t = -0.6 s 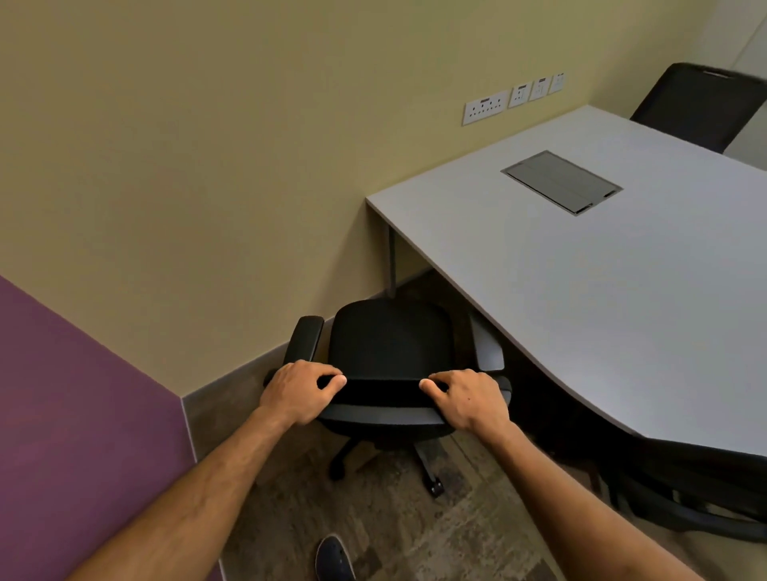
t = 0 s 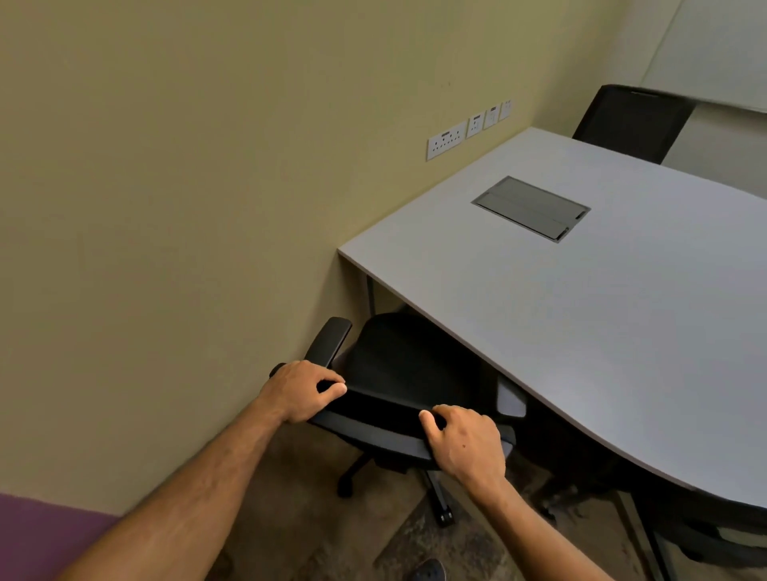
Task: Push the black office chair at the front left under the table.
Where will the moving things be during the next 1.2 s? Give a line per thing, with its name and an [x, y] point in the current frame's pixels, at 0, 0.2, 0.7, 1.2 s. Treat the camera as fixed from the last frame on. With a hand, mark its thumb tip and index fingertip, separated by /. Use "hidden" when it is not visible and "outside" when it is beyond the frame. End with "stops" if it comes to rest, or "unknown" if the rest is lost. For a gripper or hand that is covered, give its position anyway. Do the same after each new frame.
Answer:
black office chair with armrests: [395, 398] [392, 362] [380, 307] [387, 287]
left hand: [346, 384]/[344, 381] [344, 342]/[344, 342] [357, 279]/[359, 283] [373, 256]/[375, 263]
right hand: [423, 408]/[431, 416] [412, 372]/[422, 387] [409, 310]/[415, 332] [421, 277]/[427, 300]

